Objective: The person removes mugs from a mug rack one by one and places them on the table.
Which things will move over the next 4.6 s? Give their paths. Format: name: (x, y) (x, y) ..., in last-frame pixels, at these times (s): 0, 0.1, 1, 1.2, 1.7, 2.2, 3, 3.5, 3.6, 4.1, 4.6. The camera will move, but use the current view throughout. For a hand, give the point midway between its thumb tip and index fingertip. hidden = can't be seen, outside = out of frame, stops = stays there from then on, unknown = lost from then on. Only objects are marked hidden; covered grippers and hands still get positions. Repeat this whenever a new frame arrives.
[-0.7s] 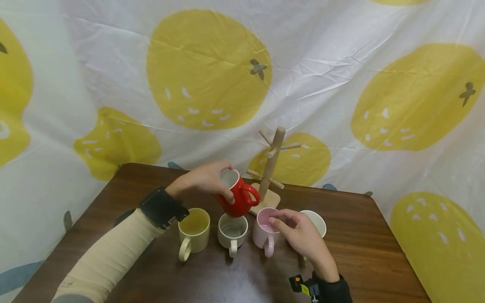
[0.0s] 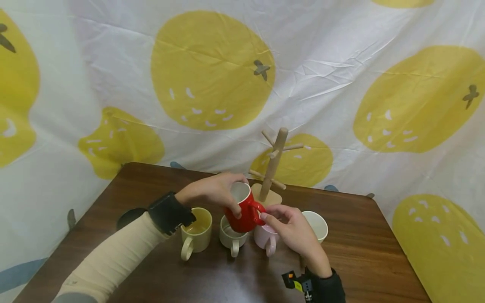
red mug with white interior: (243, 208) (244, 209) (246, 214) (246, 214) (248, 216) (259, 213) (292, 207) (327, 209) (331, 211) (348, 217) (357, 221)
left hand: (241, 200) (241, 201) (245, 206) (247, 205) (247, 205) (236, 213) (232, 224) (232, 224) (232, 225) (229, 226) (224, 233)
right hand: (256, 210) (255, 211) (252, 218) (252, 217) (255, 217) (271, 217) (300, 215) (331, 219) (334, 221) (349, 227) (357, 232)

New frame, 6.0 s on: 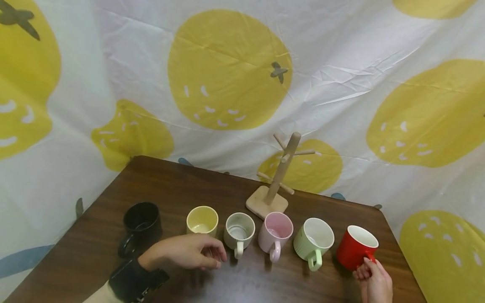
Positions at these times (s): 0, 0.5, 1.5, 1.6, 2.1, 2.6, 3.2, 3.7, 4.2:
right hand: (353, 251) (350, 251) (344, 254) (343, 255) (342, 257) (339, 254) (340, 256) (345, 259) (352, 259)

